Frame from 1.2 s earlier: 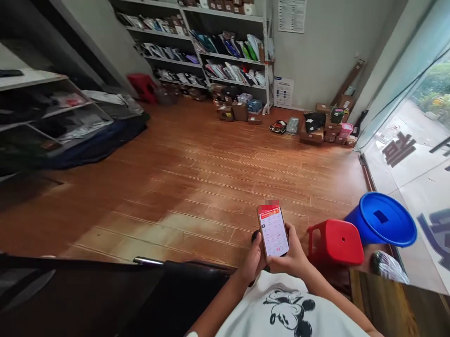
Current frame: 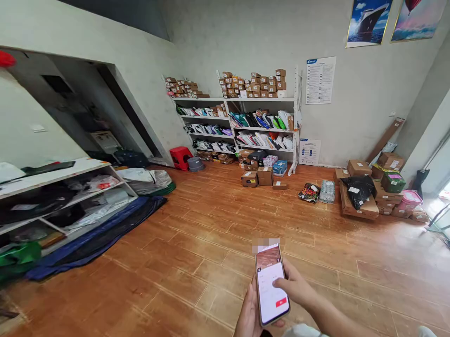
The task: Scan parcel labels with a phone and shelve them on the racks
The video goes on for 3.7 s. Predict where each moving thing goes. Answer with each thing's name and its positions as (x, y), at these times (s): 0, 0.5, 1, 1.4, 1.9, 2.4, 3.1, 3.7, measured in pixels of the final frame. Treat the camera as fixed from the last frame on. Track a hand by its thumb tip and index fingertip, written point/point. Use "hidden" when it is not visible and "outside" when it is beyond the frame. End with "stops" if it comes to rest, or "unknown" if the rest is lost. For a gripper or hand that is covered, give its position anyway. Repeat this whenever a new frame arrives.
smartphone with red and white screen: (271, 284) (261, 233) (261, 217) (256, 199) (254, 189) (252, 182) (256, 182) (270, 176)
left hand: (254, 286)/(261, 270) (238, 209)/(247, 206) (237, 179)/(247, 183) (238, 159)/(243, 163) (236, 150)/(240, 153) (233, 144)/(238, 146) (238, 142)/(243, 144) (258, 139)/(261, 143)
right hand: (273, 288)/(268, 268) (248, 195)/(247, 202) (246, 172)/(245, 178) (243, 162)/(244, 161) (242, 152)/(241, 152) (237, 146)/(237, 144) (239, 143)/(243, 144) (263, 137)/(260, 142)

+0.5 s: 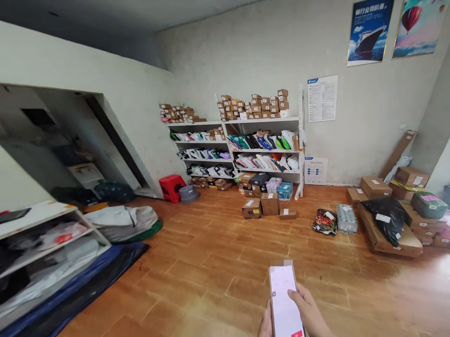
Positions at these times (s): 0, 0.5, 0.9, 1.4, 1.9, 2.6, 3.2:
smartphone with red and white screen: (285, 302) (280, 268) (269, 239) (263, 224) (260, 213) (264, 212) (279, 202)
left hand: (265, 308)/(275, 288) (254, 234)/(266, 235) (249, 196)/(255, 199) (244, 181)/(248, 184) (239, 173)/(244, 174) (244, 168)/(250, 170) (266, 163)/(269, 166)
right hand: (286, 288)/(281, 296) (266, 223)/(265, 231) (255, 199)/(256, 197) (252, 184)/(250, 182) (244, 174)/(244, 172) (246, 170)/(249, 170) (272, 160)/(269, 165)

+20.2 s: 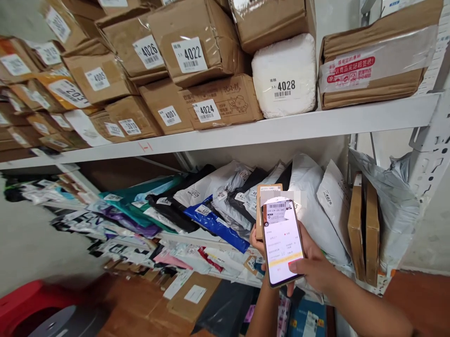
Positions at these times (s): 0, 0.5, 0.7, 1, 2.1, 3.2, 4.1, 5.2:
smartphone with red and white screen: (282, 242) (295, 240) (299, 243) (312, 243) (361, 258) (399, 273) (447, 280) outside
small cardboard box with shipping label: hidden hidden (242, 232) (249, 232) (294, 229) outside hidden hidden
right hand: (285, 268)/(280, 219) (296, 270)/(293, 226) (303, 273)/(296, 227) (318, 275)/(312, 221) (381, 298)/(360, 229) (445, 321)/(390, 239) outside/(440, 258) outside/(419, 321)

